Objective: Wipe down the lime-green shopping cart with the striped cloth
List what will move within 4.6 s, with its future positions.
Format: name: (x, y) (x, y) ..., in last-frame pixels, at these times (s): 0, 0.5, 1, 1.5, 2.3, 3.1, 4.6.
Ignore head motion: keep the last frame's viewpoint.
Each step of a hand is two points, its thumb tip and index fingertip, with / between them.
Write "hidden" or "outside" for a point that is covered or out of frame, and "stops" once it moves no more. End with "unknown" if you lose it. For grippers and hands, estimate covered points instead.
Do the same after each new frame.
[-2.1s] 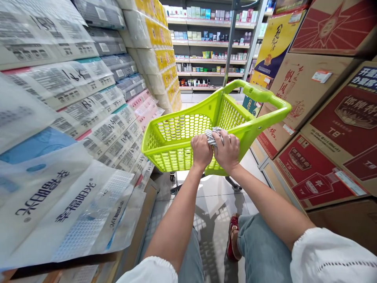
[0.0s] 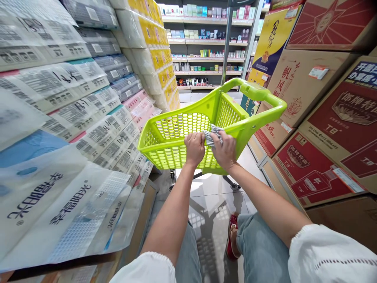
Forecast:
striped cloth: (213, 136) (227, 136) (218, 145) (210, 155) (208, 152) (211, 148) (214, 135)
left hand: (204, 137)/(205, 139) (202, 142)/(205, 133) (205, 160)/(208, 153) (205, 154)/(208, 154) (203, 155)/(205, 159) (204, 155)/(206, 157) (203, 153)/(207, 151)
right hand: (216, 143)/(213, 133) (227, 143)/(227, 131) (218, 153)/(217, 142) (213, 160)/(211, 157) (211, 156)/(208, 151) (215, 149)/(213, 144) (216, 141)/(216, 133)

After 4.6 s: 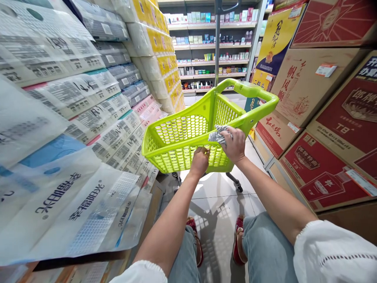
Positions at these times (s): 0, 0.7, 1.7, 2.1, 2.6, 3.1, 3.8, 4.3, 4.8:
striped cloth: (219, 136) (210, 128) (220, 133) (253, 124) (247, 126) (237, 148) (236, 151) (241, 128) (238, 140)
left hand: (208, 154)/(211, 152) (208, 136)/(208, 134) (212, 133)/(213, 140) (209, 132)/(210, 139) (237, 121)/(237, 128) (236, 123)/(234, 129) (231, 126)/(231, 131) stops
right hand: (221, 142)/(221, 134) (214, 135)/(212, 124) (227, 136)/(225, 126) (260, 126)/(261, 114) (249, 128)/(251, 118) (240, 147)/(238, 141) (241, 151)/(238, 146) (248, 128)/(249, 118) (243, 140)/(241, 132)

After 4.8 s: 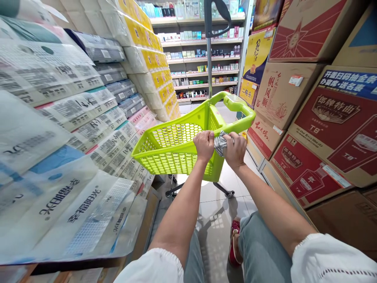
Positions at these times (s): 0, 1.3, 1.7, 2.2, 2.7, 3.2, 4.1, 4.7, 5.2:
striped cloth: (221, 144) (225, 144) (219, 136) (244, 125) (233, 129) (222, 134) (237, 132) (227, 139) (245, 128)
left hand: (213, 133)/(213, 138) (214, 134)/(215, 138) (217, 137)/(218, 144) (219, 136)/(220, 144) (218, 137)/(218, 145) (217, 139)/(218, 147) (203, 138)/(203, 148) (222, 131)/(223, 141) (218, 131)/(217, 144)
right hand: (225, 144)/(223, 137) (230, 143)/(230, 135) (221, 136)/(224, 130) (246, 123)/(250, 120) (234, 131)/(238, 126) (227, 135)/(230, 130) (234, 139)/(247, 127) (229, 140)/(232, 129) (241, 120)/(240, 121)

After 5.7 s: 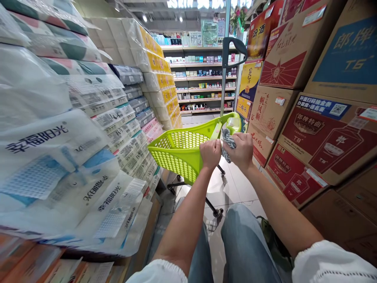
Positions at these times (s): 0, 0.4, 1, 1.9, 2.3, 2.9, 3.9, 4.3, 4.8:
lime-green shopping cart: (196, 149) (195, 148) (195, 148) (204, 147) (211, 146) (214, 144) (211, 146) (208, 147) (205, 149)
striped cloth: (228, 142) (238, 136) (233, 141) (226, 144) (224, 134) (241, 130) (228, 135) (205, 139) (212, 139)
left hand: (219, 140)/(219, 149) (217, 140)/(218, 148) (217, 140)/(217, 150) (203, 140)/(205, 150) (207, 135)/(207, 142) (209, 137)/(206, 146) (203, 138)/(201, 147) (198, 139)/(196, 147) (197, 139)/(195, 147)
right hand: (225, 143)/(227, 140) (234, 130)/(235, 132) (229, 137)/(230, 137) (223, 140)/(223, 139) (220, 129)/(225, 125) (238, 126)/(244, 120) (226, 129)/(229, 125) (206, 144)/(206, 135) (213, 139)/(214, 131)

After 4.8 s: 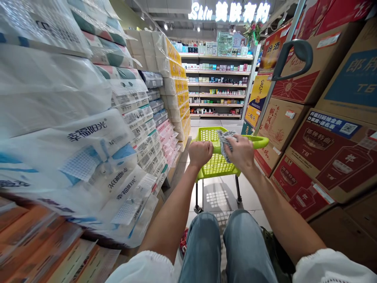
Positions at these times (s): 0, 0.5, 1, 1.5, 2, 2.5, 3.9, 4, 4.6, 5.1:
striped cloth: (226, 145) (237, 144) (215, 142) (231, 143) (237, 142) (235, 144) (245, 149) (247, 148) (249, 146) (230, 144)
left hand: (211, 143)/(209, 150) (207, 143)/(204, 152) (207, 144)/(204, 151) (208, 142)/(206, 150) (206, 142)/(202, 151) (200, 140)/(199, 147) (220, 142)/(221, 144) stops
right hand: (227, 144)/(228, 137) (237, 141)/(237, 138) (215, 146)/(215, 142) (229, 143)/(230, 139) (237, 140)/(238, 136) (236, 142)/(236, 137) (246, 145)/(246, 142) (247, 144)/(247, 142) (249, 144)/(249, 140) (230, 149)/(229, 142)

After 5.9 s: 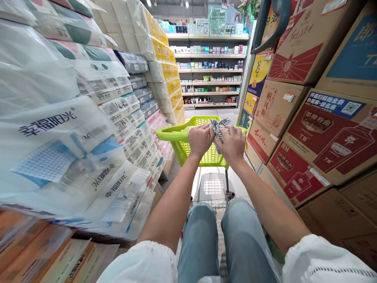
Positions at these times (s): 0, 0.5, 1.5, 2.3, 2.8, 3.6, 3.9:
lime-green shopping cart: (204, 142) (204, 141) (206, 143) (209, 145) (209, 146) (213, 146) (216, 145)
striped cloth: (220, 130) (240, 129) (234, 141) (220, 143) (224, 146) (211, 142) (209, 143)
left hand: (214, 128)/(215, 133) (215, 127)/(216, 131) (200, 129)/(204, 129) (216, 137)/(212, 145) (210, 137)/(206, 147) (203, 137)/(198, 148) (199, 136)/(193, 148)
right hand: (220, 136)/(220, 129) (238, 131)/(238, 125) (234, 135)/(230, 134) (222, 143)/(220, 137) (223, 150)/(221, 146) (212, 151)/(210, 144) (209, 151)/(208, 148)

